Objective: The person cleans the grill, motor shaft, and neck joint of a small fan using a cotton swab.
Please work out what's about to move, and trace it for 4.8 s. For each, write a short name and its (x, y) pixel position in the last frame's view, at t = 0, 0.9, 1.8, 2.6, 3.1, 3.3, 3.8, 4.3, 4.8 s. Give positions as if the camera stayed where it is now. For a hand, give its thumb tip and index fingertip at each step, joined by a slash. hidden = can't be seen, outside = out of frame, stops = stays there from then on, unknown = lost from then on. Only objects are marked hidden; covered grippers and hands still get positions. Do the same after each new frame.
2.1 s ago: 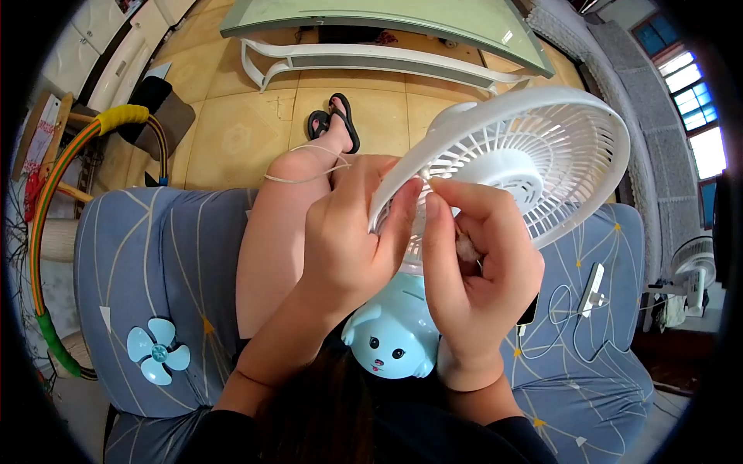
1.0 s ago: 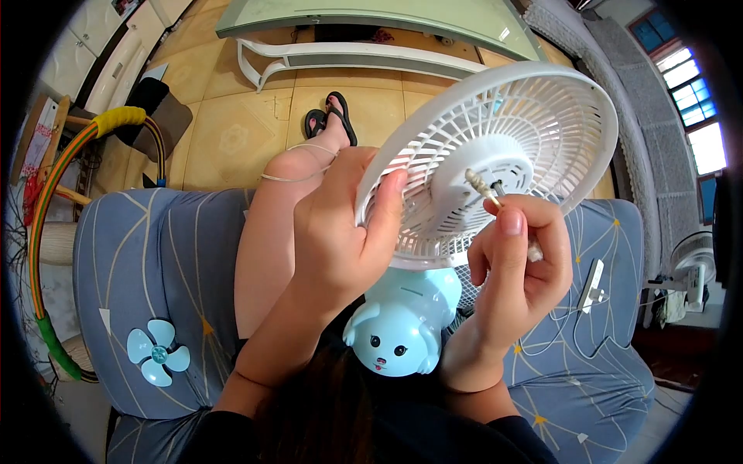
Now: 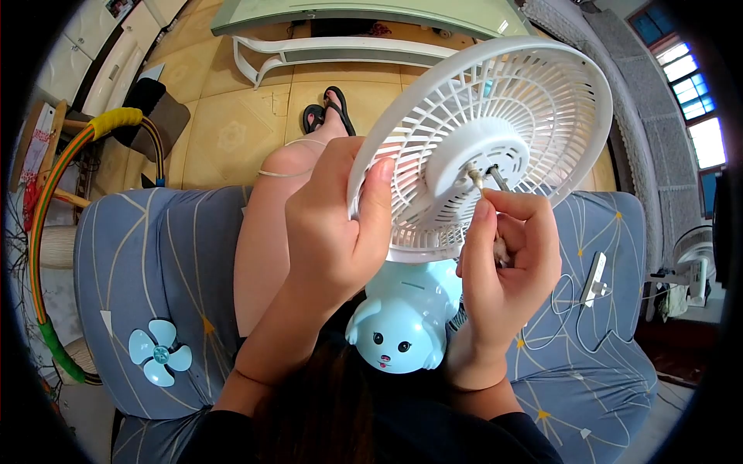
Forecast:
cotton swab: (484, 195) (471, 203) (515, 188) (526, 197) stops
left hand: (385, 163)/(383, 146) (377, 161)/(375, 145) (380, 165)/(378, 149) (381, 169)/(376, 137) (377, 169)/(367, 135) (377, 168)/(372, 141) (380, 162)/(371, 151) (375, 162)/(368, 148) (371, 163)/(365, 147)
right hand: (480, 205)/(482, 209) (474, 211)/(474, 209) (516, 193)/(520, 188) (528, 200)/(530, 198) (523, 200)/(527, 199) stops

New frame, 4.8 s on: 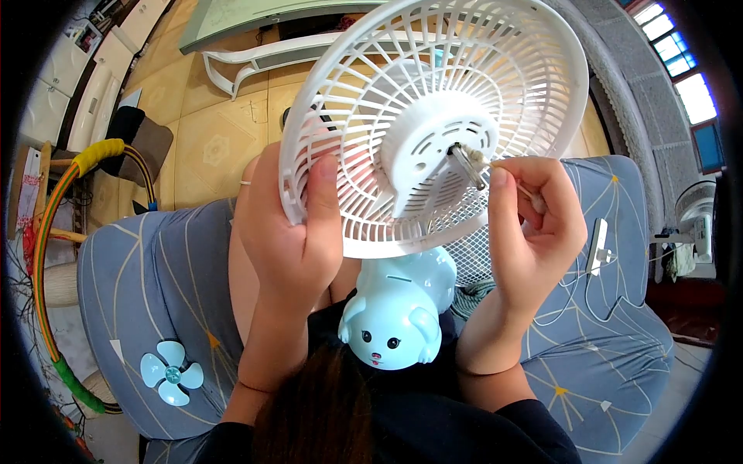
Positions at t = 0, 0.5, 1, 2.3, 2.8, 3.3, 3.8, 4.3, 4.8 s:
small fan with white grill and blue puppy base: (439, 155) (438, 156) (438, 156) (425, 144) (426, 145) (426, 145) (416, 142) (416, 143) (405, 136)
cotton swab: (496, 168) (498, 169) (496, 170) (438, 178) (426, 176) (448, 184) (414, 173) (419, 172) (422, 195)
left hand: (327, 159)/(320, 144) (326, 160)/(317, 144) (322, 160)/(313, 143) (322, 150)/(318, 143) (328, 153)/(323, 146) (322, 154)/(318, 146) (313, 153)/(308, 140) (313, 156)/(311, 146) (293, 147)/(297, 132)
right hand: (495, 174)/(499, 176) (496, 174)/(503, 178) (497, 173)/(502, 179) (436, 193)/(445, 185) (424, 189)/(432, 182) (426, 181)/(433, 180) (410, 185)/(415, 185) (416, 187)/(420, 182) (423, 202)/(428, 200)

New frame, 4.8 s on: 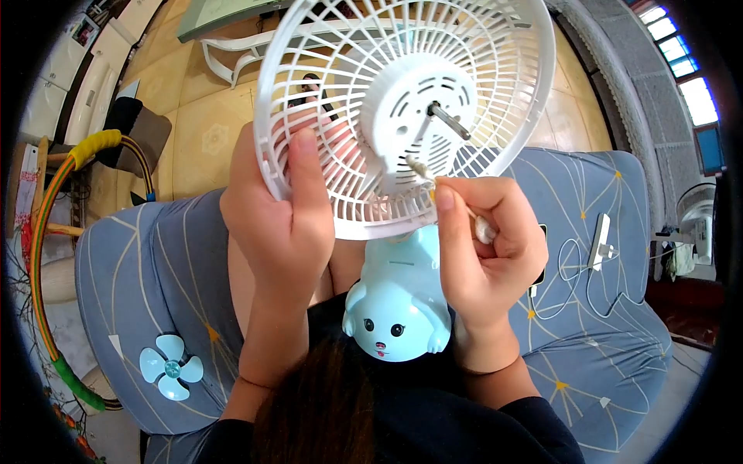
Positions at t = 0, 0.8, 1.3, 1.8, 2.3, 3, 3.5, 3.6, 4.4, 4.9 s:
small fan with white grill and blue puppy base: (420, 122) (424, 124) (402, 119) (416, 120) stops
cotton swab: (438, 184) (421, 156) (488, 153) (469, 129) (466, 138) (472, 138) (491, 142) (497, 143) (534, 140) (523, 146)
left hand: (300, 131)/(303, 115) (304, 134)/(306, 122) (280, 130)/(285, 112) (290, 130)/(293, 114) (291, 130)/(290, 111) (289, 134)/(290, 112) (291, 129)/(291, 107) (292, 130)/(292, 107) (297, 130)/(294, 106) (298, 127)/(295, 104)
right hand: (438, 192)/(444, 190) (421, 171)/(426, 171) (488, 156)/(490, 161) (467, 137)/(476, 144) (463, 142)/(467, 148) (474, 144)/(476, 149) (497, 146)/(504, 143) (498, 149)/(504, 145) (536, 144)/(531, 132) (534, 152)/(528, 138)

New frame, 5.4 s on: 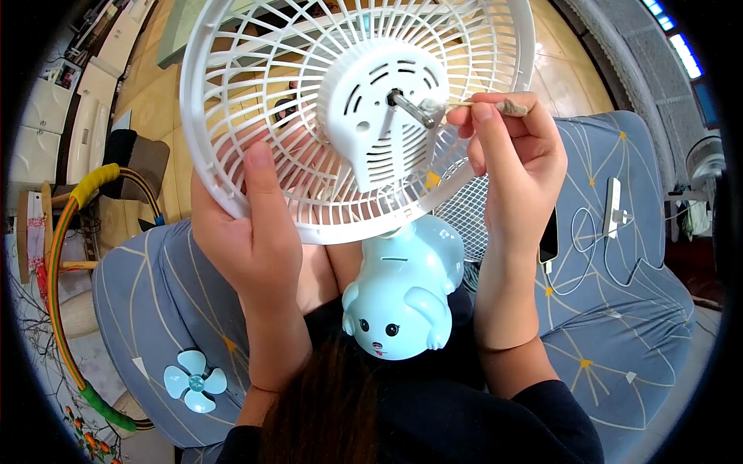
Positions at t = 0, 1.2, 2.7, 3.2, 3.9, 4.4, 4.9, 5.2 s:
small fan with white grill and blue puppy base: (385, 114) (388, 119) (383, 117) (387, 117) (381, 117) (393, 119) (414, 126) (413, 126)
cotton swab: (470, 106) (457, 132) (453, 134) (453, 121) (441, 129) (509, 104) (501, 100) (517, 100)
left hand: (253, 146)/(248, 121) (260, 149)/(253, 116) (257, 146)/(239, 117) (259, 146)/(240, 117) (253, 146)/(236, 121) (269, 144)/(255, 114) (285, 161)/(267, 123) unknown
right hand: (476, 108)/(477, 103) (453, 128)/(469, 150) (460, 143)/(471, 144) (460, 135)/(472, 135) (454, 144)/(459, 142) (509, 114)/(520, 115) (500, 108)/(511, 109) (515, 105)/(525, 109)

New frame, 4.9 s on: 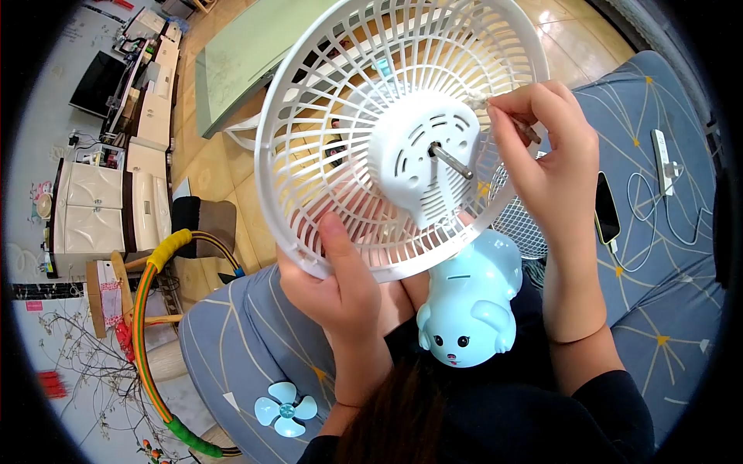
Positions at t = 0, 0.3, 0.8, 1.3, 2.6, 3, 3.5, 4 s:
small fan with white grill and blue puppy base: (426, 160) (425, 160) (424, 160) (422, 159) (377, 174) (384, 180) stops
cotton swab: (496, 109) (511, 101) (508, 108) (502, 116) (486, 208) (467, 225) (469, 231) (461, 231)
right hand: (497, 116)/(507, 114) (512, 107)/(522, 108) (507, 108)/(516, 112) (504, 124)/(517, 129) (494, 215)/(495, 211) (474, 232)/(476, 231) (476, 238)/(478, 235) (472, 234)/(470, 233)

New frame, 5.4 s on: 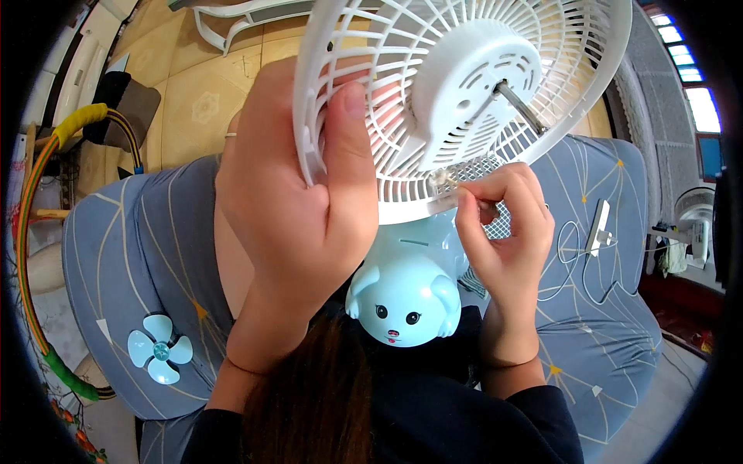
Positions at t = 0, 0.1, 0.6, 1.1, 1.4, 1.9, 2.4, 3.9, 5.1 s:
small fan with white grill and blue puppy base: (478, 100) (478, 99) (468, 93) (456, 85) (463, 89) (448, 83) (454, 86) (457, 84) (445, 79)
cotton swab: (463, 191) (467, 191) (462, 187) (479, 180) (470, 177) (491, 179) (484, 171) (495, 151) (521, 178)
left hand: (368, 100)/(338, 58) (365, 101)/(336, 59) (353, 92)/(323, 57) (341, 91)/(312, 57) (352, 94)/(318, 60) (317, 83)/(317, 61) (320, 85)/(318, 65) (338, 89)/(319, 61) (305, 76)/(311, 58)
right hand: (463, 197)/(474, 199) (468, 198)/(479, 199) (462, 196)/(471, 198) (478, 190)/(492, 195) (468, 187)/(480, 191) (489, 190)/(499, 192) (484, 180)/(494, 183) (494, 161)/(502, 165) (516, 184)/(525, 189)

